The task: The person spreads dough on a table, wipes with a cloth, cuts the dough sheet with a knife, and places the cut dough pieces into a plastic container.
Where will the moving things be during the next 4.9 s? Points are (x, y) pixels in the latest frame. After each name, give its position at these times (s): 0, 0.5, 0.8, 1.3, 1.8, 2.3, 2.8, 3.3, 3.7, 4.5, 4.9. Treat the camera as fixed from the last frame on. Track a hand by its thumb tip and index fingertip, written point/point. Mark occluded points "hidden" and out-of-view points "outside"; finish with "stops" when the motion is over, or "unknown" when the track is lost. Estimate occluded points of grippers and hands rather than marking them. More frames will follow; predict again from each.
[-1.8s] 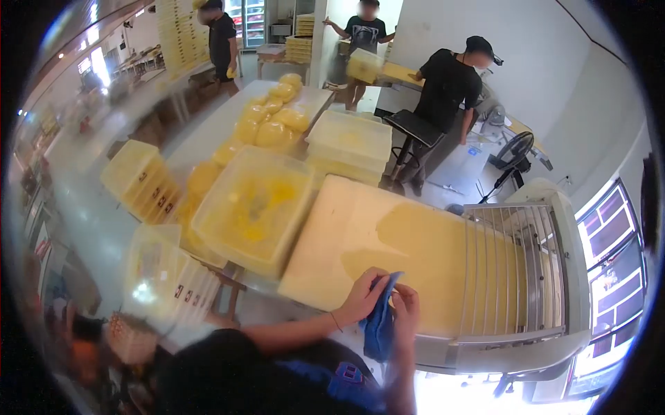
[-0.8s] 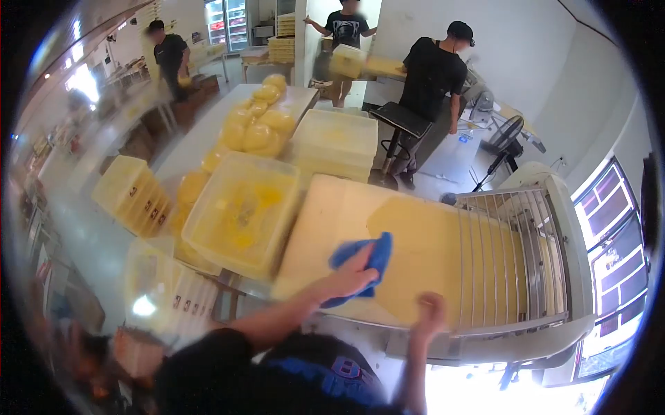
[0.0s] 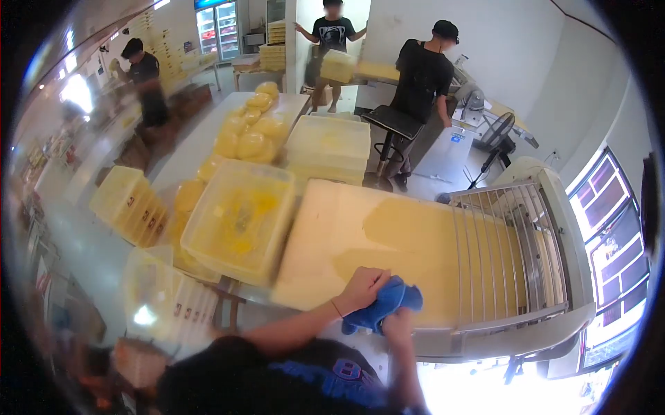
blue cloth: (382, 304) (390, 297) (405, 289) (458, 314) (436, 305) (432, 305) (424, 298) (414, 310) (389, 312) (379, 304) (385, 302)
left hand: (389, 276)/(382, 283) (381, 279)/(389, 277) (391, 271)/(399, 266) (453, 336)/(454, 325) (443, 275)/(445, 282) (436, 270)/(452, 279) (421, 264)/(438, 273) (421, 291)/(430, 300) (404, 319)/(411, 297) (369, 298)/(378, 278) (354, 288)/(360, 279)
right hand: (383, 304)/(382, 298) (357, 306)/(364, 288) (386, 311)/(390, 292) (445, 326)/(453, 310) (448, 337)/(441, 323) (437, 323)/(451, 308) (452, 329)/(460, 320) (433, 302)/(451, 289) (417, 295)/(421, 286) (427, 291)/(427, 292) (445, 295)/(447, 293)

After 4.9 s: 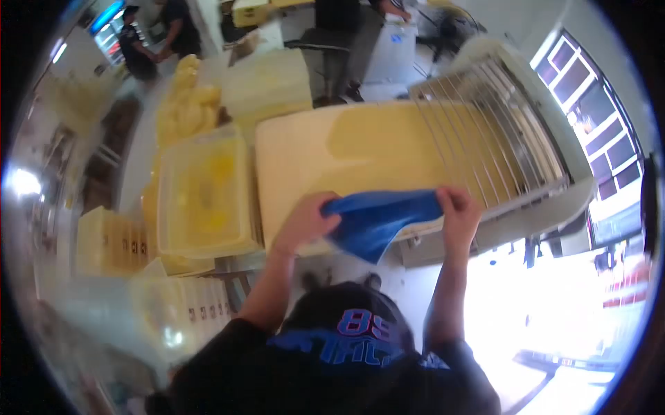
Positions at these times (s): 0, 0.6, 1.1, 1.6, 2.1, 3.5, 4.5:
blue cloth: (378, 220) (369, 220) (385, 218) (417, 240) (487, 253) (499, 250) (497, 249)
left hand: (339, 216)/(341, 204) (361, 189)/(373, 183) (384, 189)/(392, 187) (429, 227)/(431, 219) (482, 244)/(480, 238) (414, 225)/(412, 221) (317, 227)/(300, 219)
right hand: (440, 192)/(442, 189) (416, 228)/(421, 218) (423, 222)/(420, 217) (471, 217)/(469, 215) (526, 253)/(522, 251) (538, 244)/(536, 241) (526, 243)/(527, 245)

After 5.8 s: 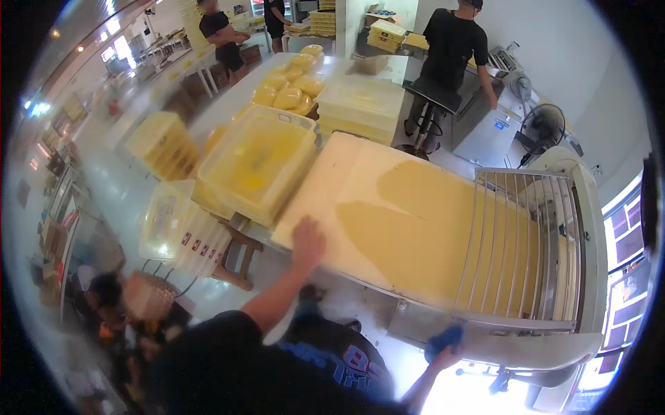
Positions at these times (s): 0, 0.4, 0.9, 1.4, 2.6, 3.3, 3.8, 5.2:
blue cloth: (445, 343) (388, 330) (401, 326) (401, 321) (388, 325) (392, 325) (392, 326) (386, 321)
left hand: (323, 236)/(315, 222) (395, 313)/(402, 299) (399, 311)/(401, 304) (398, 297)/(399, 295) (405, 306)/(404, 308) (411, 313)/(410, 313) (408, 310)/(409, 305) (394, 303)/(392, 303)
right hand: (448, 348)/(461, 342) (398, 324)/(405, 318) (412, 317)/(415, 311) (413, 318)/(415, 312) (407, 317)/(411, 317) (407, 319)/(411, 315) (412, 315)/(413, 314) (402, 315)/(404, 313)

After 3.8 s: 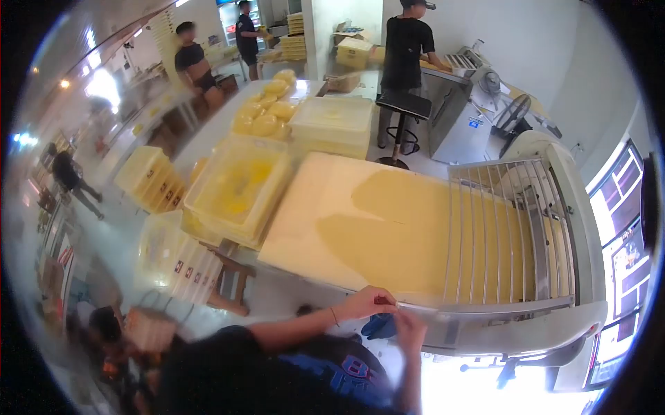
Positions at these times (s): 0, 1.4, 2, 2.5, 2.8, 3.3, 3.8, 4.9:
blue cloth: (379, 327) (372, 321) (361, 335) (398, 360) (435, 366) (479, 355) stops
left hand: (393, 310)/(394, 305) (378, 304)/(376, 305) (366, 318)/(367, 318) (424, 361)/(423, 357) (475, 370)/(475, 365) (523, 358)/(523, 356) (523, 358)/(521, 357) (528, 360)/(525, 359)
right hand: (397, 314)/(398, 313) (386, 315)/(388, 312) (373, 332)/(373, 330) (428, 375)/(430, 372) (476, 379)/(475, 377) (524, 370)/(522, 369) (526, 366)/(527, 361) (522, 360)/(517, 360)

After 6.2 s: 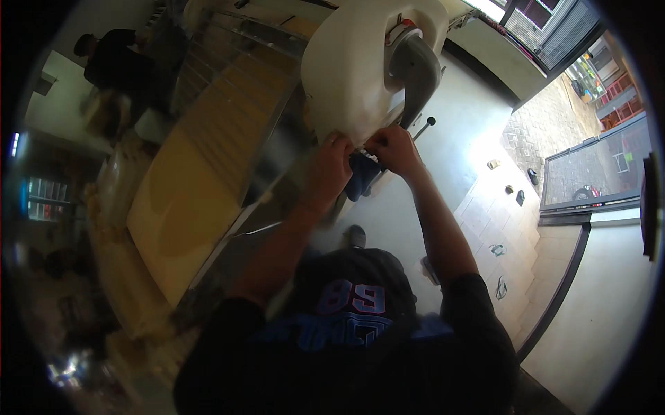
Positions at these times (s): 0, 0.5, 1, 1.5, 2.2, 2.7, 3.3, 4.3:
black-handled knife: hidden hidden hidden hidden outside outside (166, 239) (177, 264)
left hand: (351, 147)/(350, 145) (346, 158)/(348, 155) (326, 176)/(324, 170) (217, 264)/(215, 264) (200, 327)/(200, 328) (166, 288)/(164, 287) (154, 262)/(151, 259) (158, 249)/(155, 247)
right hand: (371, 146)/(373, 143) (372, 148)/(374, 147) (374, 146)/(375, 139) outside outside outside (153, 250)/(147, 236) (175, 286)/(165, 268)

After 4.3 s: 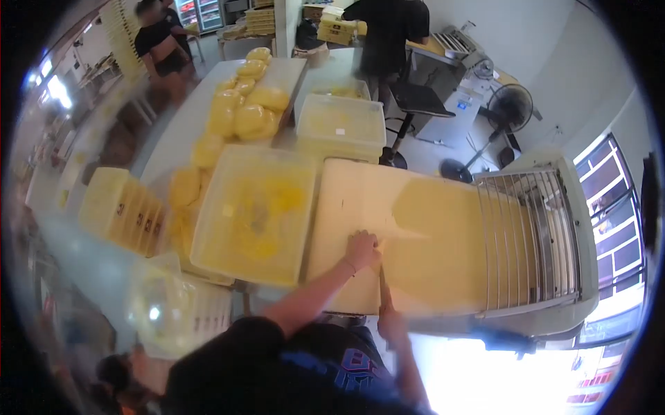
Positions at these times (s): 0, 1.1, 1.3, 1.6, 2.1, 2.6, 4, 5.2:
black-handled knife: (383, 285) (382, 272) (362, 270) (385, 243) (398, 244) (398, 244) (397, 241) (410, 314)
cut dough piece: (364, 265) (348, 263) (345, 261) (344, 262) (275, 237) hidden hidden hidden
left hand: (376, 251)/(374, 244) (344, 264)/(339, 253) (347, 266)/(339, 256) (347, 266)/(342, 258) (280, 247)/(268, 240) (289, 268)/(286, 258) (267, 309)/(265, 303) (401, 250)/(398, 243)
right hand: (385, 312)/(390, 287) (390, 284)/(391, 263) (369, 285)/(366, 265) (387, 260)/(393, 239) (356, 260)/(354, 252) (364, 262)/(363, 257) (399, 254)/(405, 241) (413, 332)/(415, 310)

